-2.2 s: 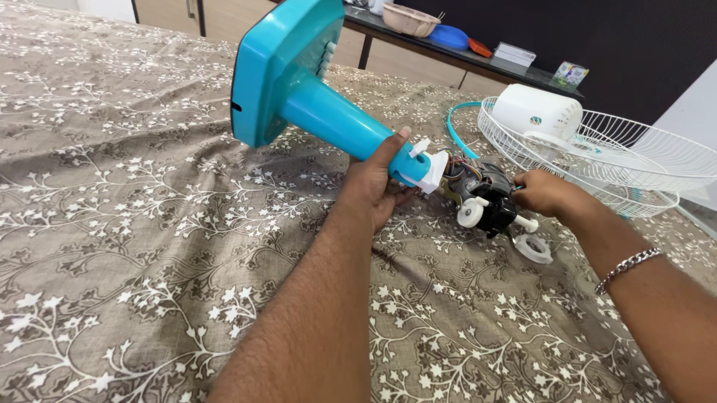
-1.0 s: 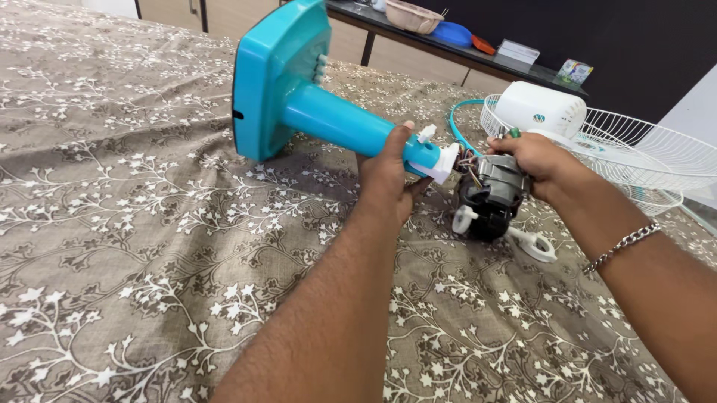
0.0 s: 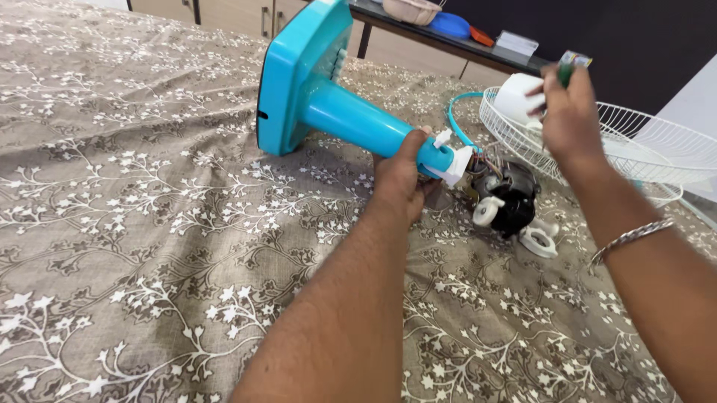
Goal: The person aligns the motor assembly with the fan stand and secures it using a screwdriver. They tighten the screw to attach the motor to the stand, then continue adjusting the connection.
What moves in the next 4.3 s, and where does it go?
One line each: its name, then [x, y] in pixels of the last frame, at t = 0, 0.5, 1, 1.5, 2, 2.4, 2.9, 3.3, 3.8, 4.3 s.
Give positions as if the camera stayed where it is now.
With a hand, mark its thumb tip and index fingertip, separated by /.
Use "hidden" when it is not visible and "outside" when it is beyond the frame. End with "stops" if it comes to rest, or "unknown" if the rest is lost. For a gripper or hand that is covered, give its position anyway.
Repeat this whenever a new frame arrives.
green screwdriver: [561, 81] [506, 105] [487, 121] [487, 123] [481, 118] [480, 123] stops
right hand: [555, 76]/[542, 79] [530, 82]/[518, 85] [501, 106]/[499, 106] [492, 113]/[511, 88] [482, 117]/[491, 73] [485, 116]/[491, 81] [484, 112]/[486, 79] [477, 122]/[494, 63] [487, 121]/[496, 75] [481, 119]/[491, 75]

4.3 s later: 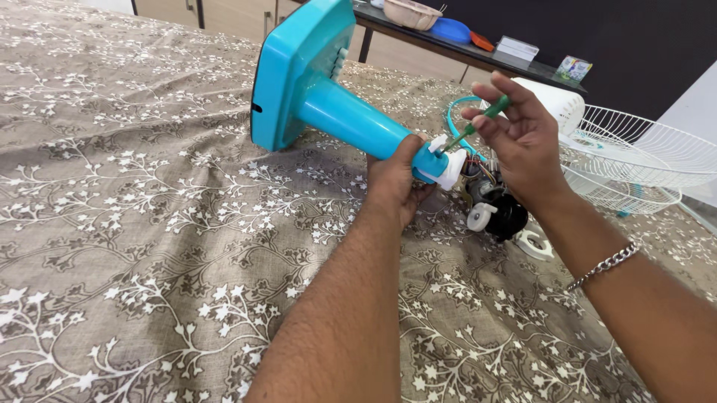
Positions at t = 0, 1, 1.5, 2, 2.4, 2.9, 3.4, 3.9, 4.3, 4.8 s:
right hand: [481, 121]/[492, 77] [465, 129]/[478, 80] [474, 120]/[480, 79] [470, 114]/[476, 98] [477, 112]/[479, 75] [471, 118]/[472, 103] [469, 116]/[482, 71] [470, 114]/[468, 95] [467, 114]/[469, 101] [474, 115]/[480, 70]

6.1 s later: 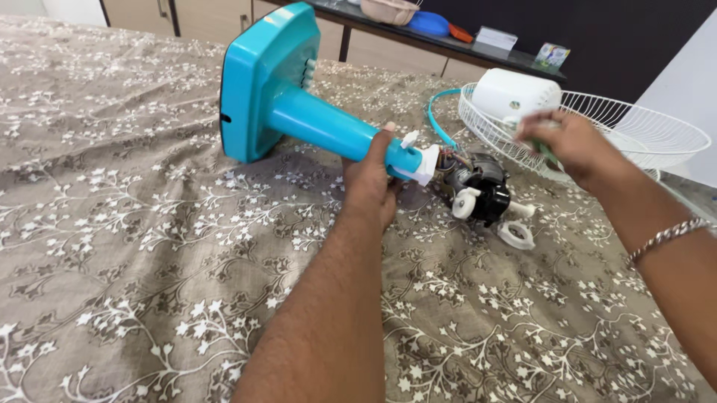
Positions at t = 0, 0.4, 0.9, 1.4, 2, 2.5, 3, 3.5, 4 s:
turquoise fan stand: [294, 112] [292, 110] [296, 108] [301, 96] [262, 107] [252, 108] [241, 107] [250, 108] [248, 106]
fan motor assembly: [481, 188] [481, 188] [475, 192] [473, 193] [465, 159] hidden [414, 165] [421, 168] [435, 184]
green screwdriver: [543, 150] [534, 202] [533, 210] stops
left hand: [390, 133]/[369, 134] [388, 128]/[359, 139] [386, 128]/[355, 136] [375, 125]/[365, 129] [321, 125]/[355, 122] [346, 119]/[341, 134] [358, 124]/[340, 129] [359, 124]/[331, 144] [358, 129]/[340, 133]
right hand: [517, 132]/[518, 130] [514, 190]/[529, 178] [475, 142]/[469, 166] [485, 137]/[468, 140] [493, 84]/[475, 78] [473, 111]/[465, 111] [475, 119]/[467, 116] [456, 138]/[452, 122] [449, 169]/[448, 140]

